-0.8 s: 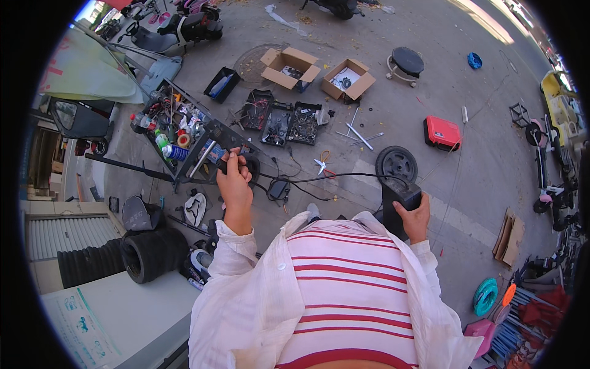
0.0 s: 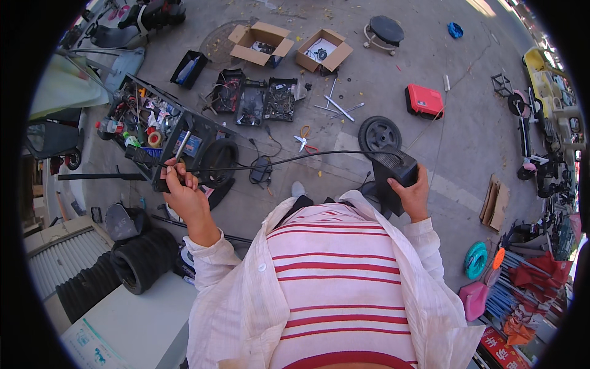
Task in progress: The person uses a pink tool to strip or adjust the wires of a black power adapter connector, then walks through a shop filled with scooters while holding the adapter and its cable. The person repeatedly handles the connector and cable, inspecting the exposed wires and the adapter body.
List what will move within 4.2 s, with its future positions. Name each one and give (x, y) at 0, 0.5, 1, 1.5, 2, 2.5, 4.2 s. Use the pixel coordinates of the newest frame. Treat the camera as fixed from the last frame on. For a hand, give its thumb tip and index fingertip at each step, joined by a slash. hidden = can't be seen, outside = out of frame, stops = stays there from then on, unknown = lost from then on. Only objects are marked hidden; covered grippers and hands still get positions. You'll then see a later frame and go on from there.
black power adapter: (395, 177) (483, 83) (461, 31) (363, 103) (328, 125) (325, 119) (325, 119)
black cable with connector: (166, 180) (199, 139) (256, 87) (263, 98) (274, 122) (278, 109) (296, 109)
left hand: (168, 167)/(174, 159) (208, 130)/(216, 124) (252, 91)/(259, 88) (262, 104)/(264, 104) (274, 127)/(275, 127) (280, 109)/(281, 108) (311, 134)/(314, 136)
right hand: (392, 180)/(412, 164) (479, 100)/(500, 77) (468, 45)/(471, 20) (359, 117)/(354, 103) (322, 137)/(318, 129) (288, 122)/(284, 122) unknown

